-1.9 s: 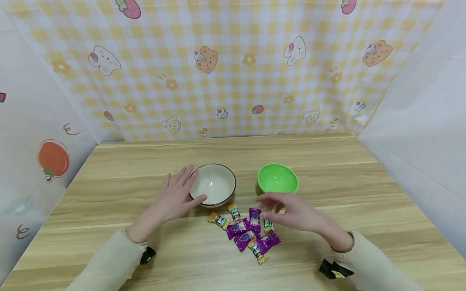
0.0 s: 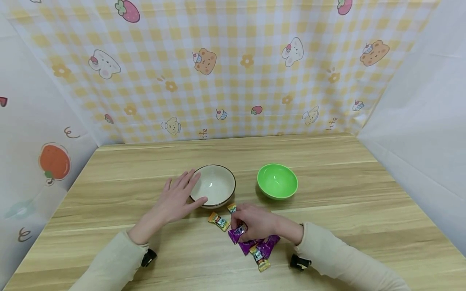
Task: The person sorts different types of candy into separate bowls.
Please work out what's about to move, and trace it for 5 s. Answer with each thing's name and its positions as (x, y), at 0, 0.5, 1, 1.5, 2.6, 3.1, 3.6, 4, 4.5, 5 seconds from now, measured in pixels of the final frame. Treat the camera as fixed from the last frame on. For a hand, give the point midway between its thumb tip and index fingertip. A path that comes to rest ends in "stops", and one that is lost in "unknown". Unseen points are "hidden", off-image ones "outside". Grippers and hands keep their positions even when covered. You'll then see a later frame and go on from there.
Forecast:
purple candy packet: (237, 233) (237, 231) (244, 215) (249, 196) (223, 179) (210, 190) stops
right hand: (235, 238) (232, 236) (238, 221) (244, 201) (218, 181) (224, 184) (241, 202) (250, 214) (247, 219) (242, 218)

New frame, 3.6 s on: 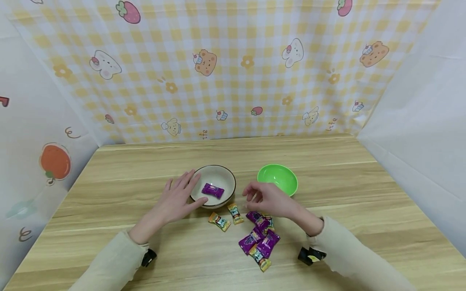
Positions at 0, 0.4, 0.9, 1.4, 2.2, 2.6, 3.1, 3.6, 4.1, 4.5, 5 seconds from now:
purple candy packet: (257, 219) (257, 219) (253, 220) (248, 220) (248, 218) (248, 215) (250, 204) (245, 186) (230, 178) (220, 194) (220, 194)
right hand: (242, 203) (250, 214) (248, 220) (243, 219) (243, 221) (243, 216) (245, 203) (240, 186) (225, 178) (224, 178) (238, 194)

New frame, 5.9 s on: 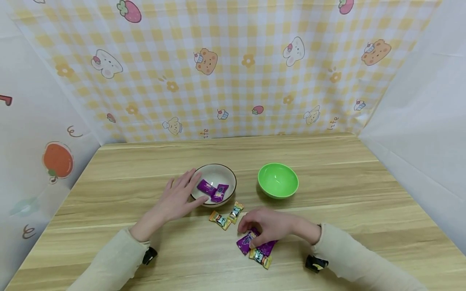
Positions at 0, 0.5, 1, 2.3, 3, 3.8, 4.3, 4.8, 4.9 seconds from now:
purple candy packet: (248, 241) (248, 240) (248, 240) (249, 224) (248, 204) (236, 183) (228, 176) (218, 186) (218, 186)
right hand: (242, 241) (242, 246) (245, 245) (245, 228) (242, 205) (231, 184) (223, 175) (223, 175) (225, 179)

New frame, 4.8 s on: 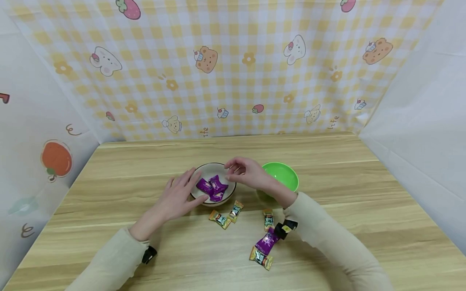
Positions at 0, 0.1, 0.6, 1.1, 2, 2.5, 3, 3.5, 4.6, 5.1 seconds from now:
purple candy packet: (267, 241) (267, 241) (267, 241) (267, 241) (266, 240) (267, 238) (264, 236) (263, 227) (247, 198) (239, 190)
right hand: (223, 174) (225, 178) (244, 210) (257, 234) (263, 244) (264, 244) (262, 241) (258, 229) (242, 197) (233, 187)

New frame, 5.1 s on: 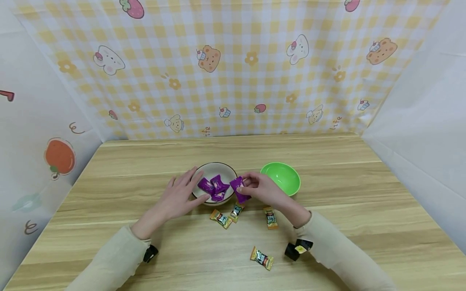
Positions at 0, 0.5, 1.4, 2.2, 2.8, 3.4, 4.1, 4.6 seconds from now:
purple candy packet: (240, 189) (229, 178) (210, 185) stops
right hand: (235, 186) (225, 175) (230, 173) (273, 182) (280, 182) stops

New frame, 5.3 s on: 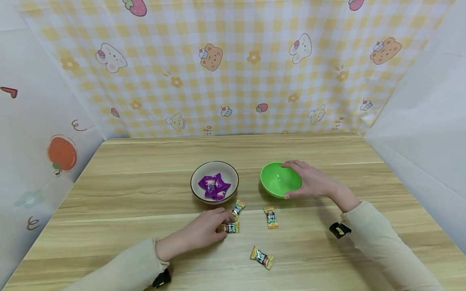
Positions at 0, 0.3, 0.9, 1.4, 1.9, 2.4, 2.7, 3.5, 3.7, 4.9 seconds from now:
yellow wrapped candy: (230, 228) (232, 229) (237, 224) (245, 198) (256, 176) (273, 169) (281, 177) (277, 188) stops
left hand: (229, 230) (230, 232) (237, 229) (244, 201) (255, 180) (272, 172) (274, 172) (266, 212) (268, 211) (271, 220)

